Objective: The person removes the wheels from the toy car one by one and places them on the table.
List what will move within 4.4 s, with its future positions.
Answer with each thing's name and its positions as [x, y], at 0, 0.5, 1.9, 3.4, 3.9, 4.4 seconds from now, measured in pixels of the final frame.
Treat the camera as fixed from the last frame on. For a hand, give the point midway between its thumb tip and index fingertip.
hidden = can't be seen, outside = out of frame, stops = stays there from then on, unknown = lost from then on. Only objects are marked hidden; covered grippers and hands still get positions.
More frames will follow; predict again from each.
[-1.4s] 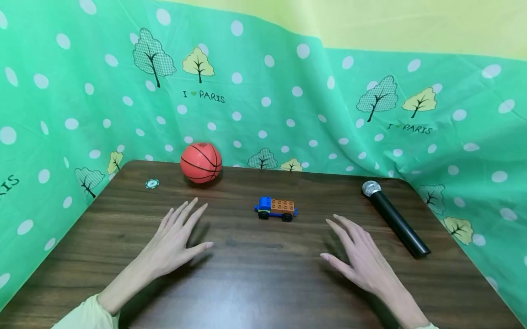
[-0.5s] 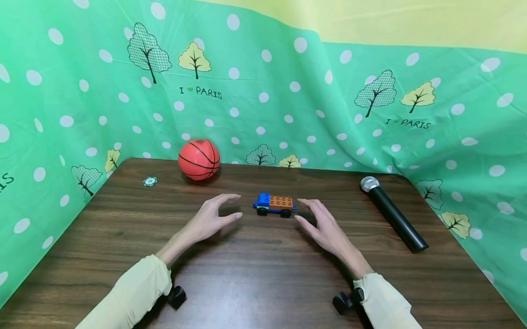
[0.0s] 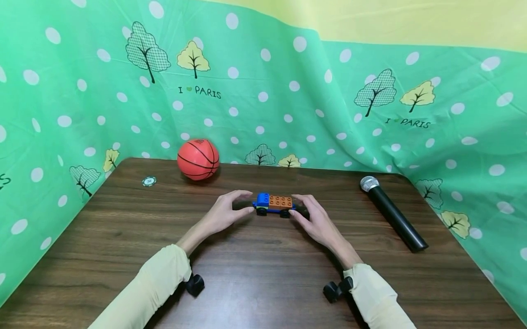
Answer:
blue and orange toy car: [273, 203] [274, 203] [273, 206] [269, 217] stops
black toy wheel: [284, 214] [285, 214] [287, 216] [279, 204] stops
black toy wheel: [261, 212] [262, 212] [260, 217] [277, 233] [278, 236] [278, 237]
left hand: [260, 202] [266, 201] [263, 198] [276, 208] [278, 212] [278, 212]
right hand: [300, 205] [297, 203] [299, 204] [288, 203] stops

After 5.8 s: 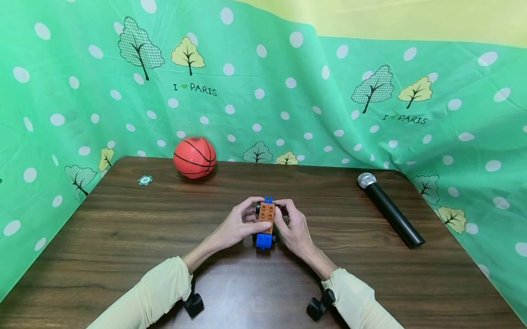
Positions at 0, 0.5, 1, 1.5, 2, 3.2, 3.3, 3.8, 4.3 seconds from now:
black toy wheel: [279, 210] [278, 209] [280, 209] [280, 211] [287, 205] [298, 197] stops
right hand: [282, 208] [281, 207] [284, 209] [284, 209] [292, 203] [306, 198] stops

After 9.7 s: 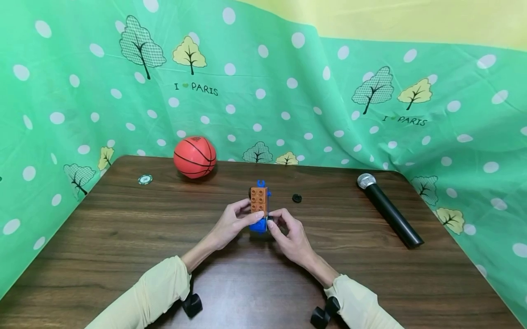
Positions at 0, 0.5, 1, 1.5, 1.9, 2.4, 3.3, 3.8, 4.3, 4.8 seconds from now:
black toy wheel: [270, 222] [270, 225] [273, 227] [279, 222] [291, 217] [305, 212] [311, 200] stops
right hand: [277, 223] [276, 226] [278, 229] [285, 222] [296, 218] [311, 213] [317, 201] stops

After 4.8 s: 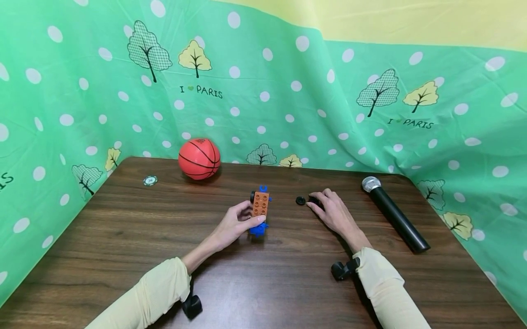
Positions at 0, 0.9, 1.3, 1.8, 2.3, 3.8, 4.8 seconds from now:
blue and orange toy car: [259, 212] [262, 212] [268, 220] [268, 223] [266, 218] [262, 223] [263, 224]
black toy wheel: hidden [248, 218] [249, 219] [251, 216] [263, 201] [273, 209] [274, 210]
left hand: [271, 215] [268, 216] [273, 222] [271, 213] [264, 203] [274, 218] [275, 219]
right hand: [318, 201] [320, 196] [296, 203] [283, 215] [281, 222] [282, 206] [279, 207]

